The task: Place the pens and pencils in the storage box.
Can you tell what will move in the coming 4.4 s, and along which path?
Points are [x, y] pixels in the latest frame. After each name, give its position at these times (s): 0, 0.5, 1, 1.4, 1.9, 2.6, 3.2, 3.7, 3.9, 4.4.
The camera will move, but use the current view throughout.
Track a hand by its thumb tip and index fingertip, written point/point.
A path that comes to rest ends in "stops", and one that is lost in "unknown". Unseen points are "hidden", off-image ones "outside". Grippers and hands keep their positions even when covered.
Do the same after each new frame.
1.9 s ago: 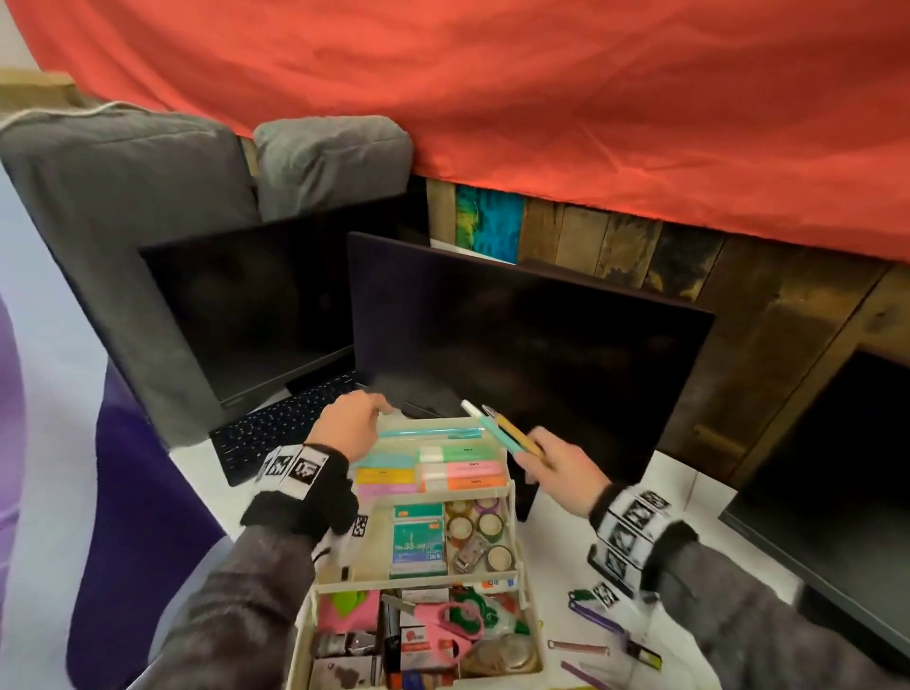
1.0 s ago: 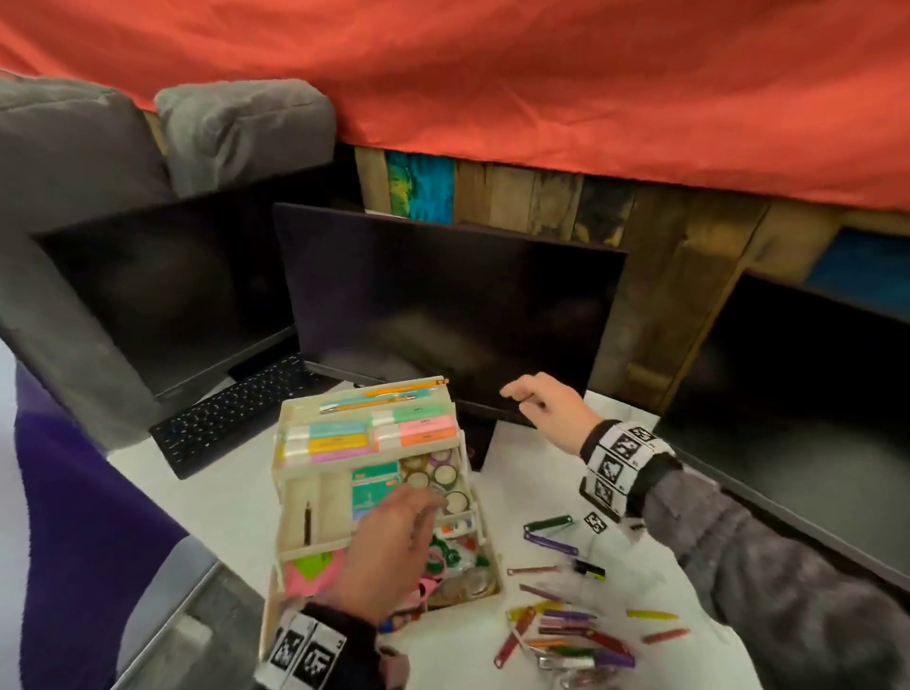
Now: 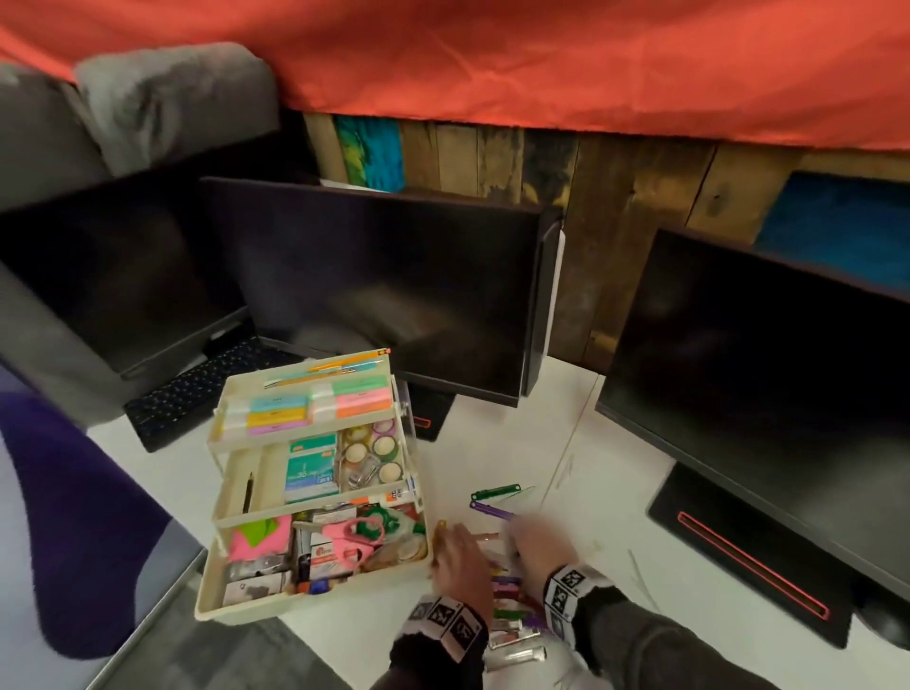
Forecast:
short black marker: [553, 550] [643, 600] hidden hidden hidden hidden [491, 508] hidden hidden hidden
short yellow pencil: [582, 577] [582, 577] [582, 577] [582, 577] [587, 578] [600, 635] [471, 491] [322, 475] [282, 472] [231, 507]
short red pencil: [596, 610] [596, 610] [596, 610] [596, 610] [596, 610] [522, 548] [460, 495] [314, 482] hidden hidden
short dark blue pencil: hidden hidden hidden hidden [514, 566] [527, 563] [227, 465] hidden hidden hidden
left hand: [487, 581]/[465, 557] [471, 542]/[470, 502] [477, 547]/[481, 520] [499, 584]/[506, 561] [506, 592]/[496, 571] [502, 574]/[506, 552] [230, 477]/[219, 481] [228, 484]/[230, 481] [233, 485]/[224, 483] [196, 509]/[206, 498]
right hand: [524, 555]/[513, 526] [640, 578]/[637, 569] [667, 635]/[657, 632] [597, 592]/[585, 572] [603, 580]/[599, 579] [618, 632]/[601, 598] [463, 512]/[464, 514] [308, 485]/[315, 482] [278, 472]/[280, 462] [218, 483]/[218, 478]

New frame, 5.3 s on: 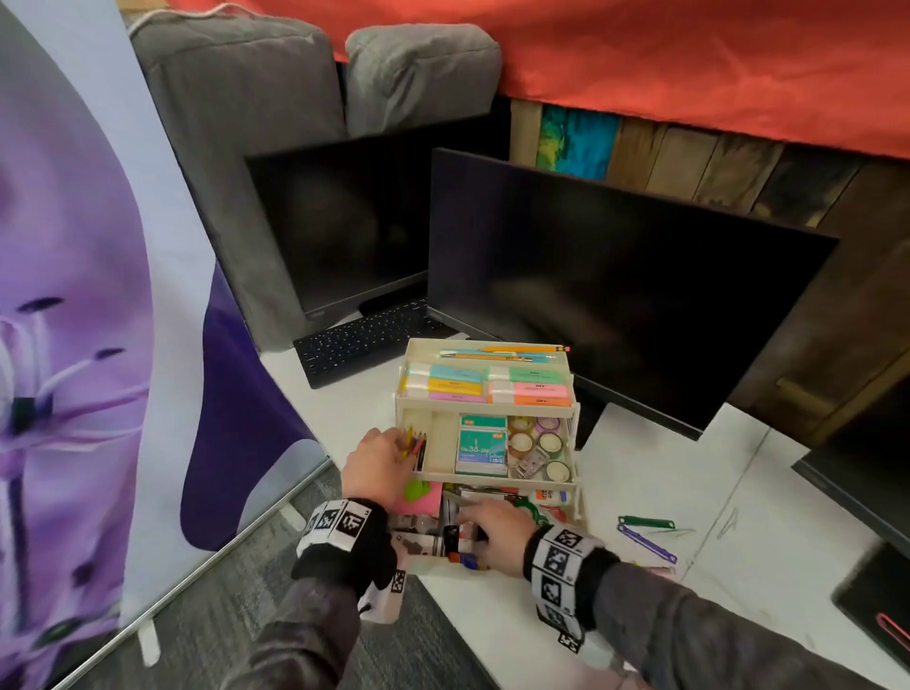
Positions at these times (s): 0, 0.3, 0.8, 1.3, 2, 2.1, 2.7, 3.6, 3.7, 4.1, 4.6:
short black marker: [464, 546] [470, 551] [472, 562] [477, 559] stops
short purple pencil: hidden hidden hidden hidden [659, 601] [659, 601] [656, 601] [664, 606] [664, 606] [763, 616] hidden
left hand: [415, 446]/[407, 448] [409, 467]/[414, 460] [439, 485]/[443, 479] [578, 540]/[587, 537] [627, 622]/[634, 597] [644, 643]/[646, 617] [649, 637]/[641, 631] [630, 615]/[636, 604] [636, 616]/[633, 611] [679, 652]/[652, 632] [665, 663]/[655, 633]
right hand: [478, 544]/[454, 521] [470, 564]/[467, 541] [493, 551]/[468, 550] [615, 598]/[583, 567] [791, 677]/[794, 646] [768, 674]/[769, 636] [674, 611]/[664, 589] [671, 610]/[672, 596] [672, 608]/[672, 594] [771, 639]/[757, 611] [738, 686]/[726, 678]

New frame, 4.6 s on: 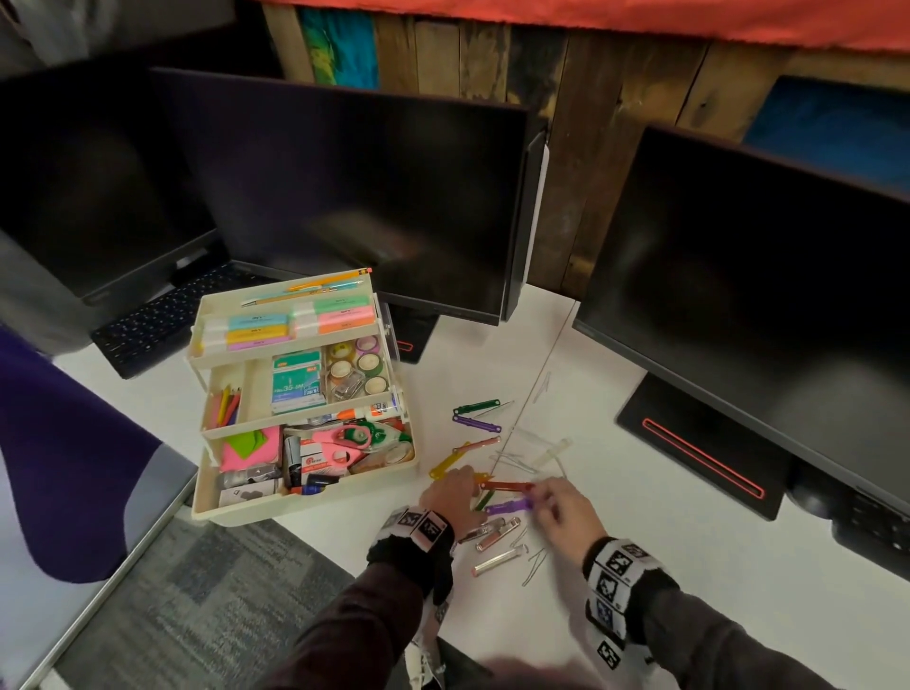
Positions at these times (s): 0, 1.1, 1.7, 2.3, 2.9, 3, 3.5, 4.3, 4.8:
short purple pencil: hidden [455, 434] [280, 391] [232, 403] [225, 405] [224, 406] stops
short green and orange pencils: [483, 497] [261, 421] [237, 412] [215, 404] [224, 404] [225, 404] stops
dark red paper fastener: [416, 494] [416, 494] [416, 494] [416, 494] [416, 494] [416, 494] [416, 494] [452, 490] [470, 488]
left hand: [488, 509]/[477, 490] [267, 432]/[268, 430] [223, 406]/[228, 404] [191, 398]/[195, 397] [233, 396]/[237, 379] [234, 396]/[238, 390] [290, 398]/[288, 403] [454, 476]/[450, 453] [463, 503]/[444, 477]
right hand: [537, 505]/[529, 503] [466, 443]/[461, 442] [279, 374]/[275, 375] [224, 382]/[227, 398] [288, 389]/[279, 388] [298, 388]/[286, 387] [382, 396]/[367, 394] [528, 526]/[559, 512] [480, 573]/[521, 495]

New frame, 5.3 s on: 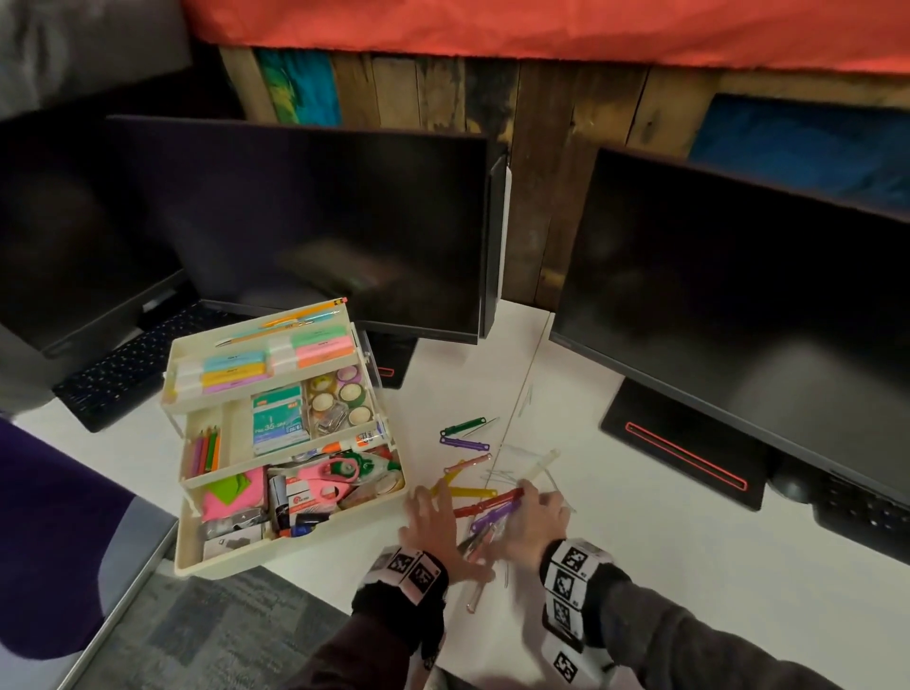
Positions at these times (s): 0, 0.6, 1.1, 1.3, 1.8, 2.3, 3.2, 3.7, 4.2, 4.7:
bunch of yellow and metal paper fasteners: [465, 491] [475, 470] [472, 464] [468, 464] [473, 464] [419, 425] [237, 417] [221, 415] [220, 419] [199, 421]
red paper fastener: [496, 499] hidden hidden hidden [490, 456] [518, 438] [513, 433] [500, 433] [479, 422] [298, 408]
violet paper fastener: [495, 515] [490, 487] [494, 468] [498, 470] hidden hidden [512, 474] [501, 476] [484, 453] [318, 437]
left hand: [491, 568]/[436, 477] [476, 494]/[449, 470] [473, 482]/[452, 473] [463, 478]/[446, 466] [469, 476]/[445, 444] [421, 425]/[419, 423] [237, 425]/[238, 420] [223, 417]/[224, 417] [244, 440]/[247, 427] [216, 417]/[231, 425]
right hand: [479, 535]/[517, 485] [486, 479]/[545, 455] [484, 475]/[515, 452] [498, 475]/[511, 454] [506, 461]/[507, 450] [515, 452]/[517, 449] [503, 459]/[496, 452] [492, 457]/[484, 452] [472, 437]/[462, 433] [287, 426]/[280, 416]

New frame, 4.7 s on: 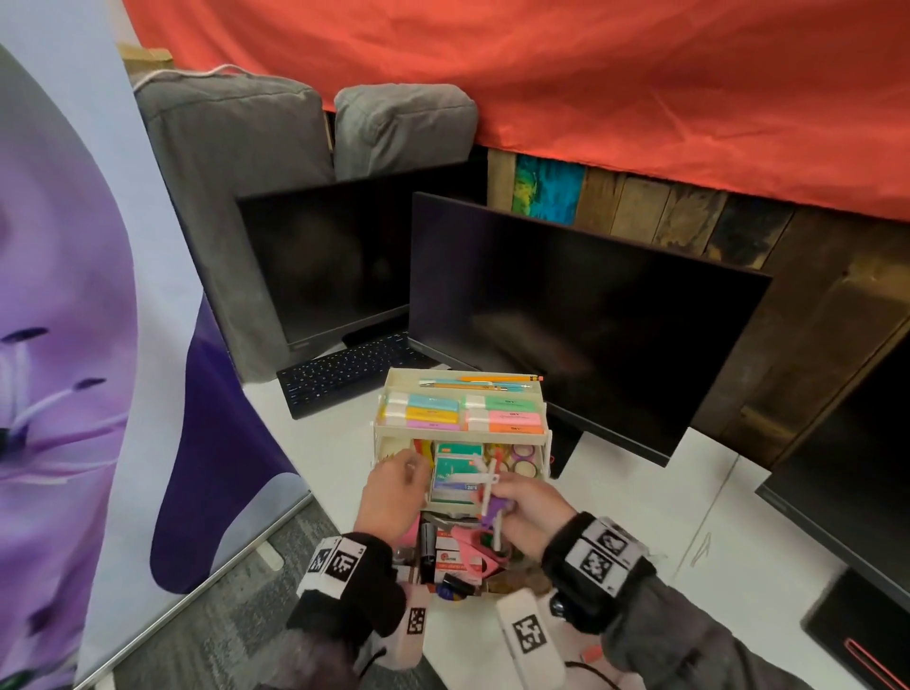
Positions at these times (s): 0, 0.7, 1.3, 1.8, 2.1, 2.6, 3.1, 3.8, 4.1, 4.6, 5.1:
green paper fastener: [624, 549] [624, 549] [624, 549] [624, 549] [624, 549] [624, 549] [624, 549] [613, 548] [606, 562] [612, 567] [699, 577]
purple paper fastener: hidden hidden hidden hidden hidden hidden hidden [612, 564] [606, 571] [598, 595] [614, 589]
violet paper fastener: [496, 508] [440, 489] [437, 468] [428, 465] [425, 463] [421, 460] [421, 460] [421, 460] [421, 460] hidden hidden
left hand: [424, 455]/[430, 466] [421, 447]/[415, 460] [418, 444]/[420, 451] [403, 457]/[411, 446] [407, 456]/[427, 446] [387, 454]/[403, 454] [411, 452]/[393, 459] [401, 466]/[403, 475] [412, 474]/[410, 481] [503, 491]/[505, 491] [628, 629]/[600, 605]
right hand: [482, 488]/[472, 474] [421, 465]/[422, 457] [425, 456]/[416, 452] [436, 460]/[423, 446] [428, 478]/[425, 464] [438, 454]/[435, 454] [415, 450]/[423, 457] [607, 586]/[612, 526] [608, 568]/[611, 555] [615, 564]/[614, 564] [703, 584]/[692, 572]

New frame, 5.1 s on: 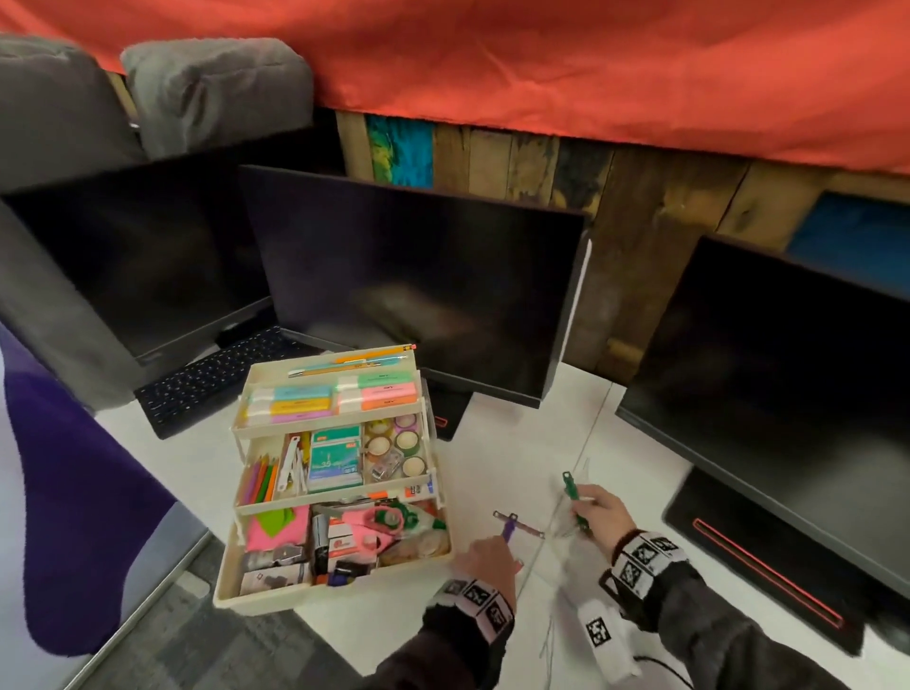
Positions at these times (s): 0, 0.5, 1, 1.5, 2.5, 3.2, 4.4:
green paper fastener: [576, 501] [558, 545] [543, 545] [542, 556] [616, 488] [574, 441] [574, 441]
purple paper fastener: [508, 531] [515, 523] hidden hidden [516, 532] [535, 604] hidden
pink paper fastener: [520, 525] [520, 525] [511, 518] [530, 525] [523, 534] [534, 612] hidden
left hand: [517, 564]/[495, 548] [512, 531]/[504, 522] [505, 529]/[505, 513] [514, 508]/[519, 506] [521, 540]/[524, 552] [567, 654]/[514, 625] [303, 455]/[306, 470]
right hand: [579, 507]/[569, 498] [570, 549]/[566, 541] [562, 548]/[559, 540] [556, 577]/[552, 568] [614, 521]/[605, 517] [569, 474]/[590, 472] [503, 492]/[507, 501]

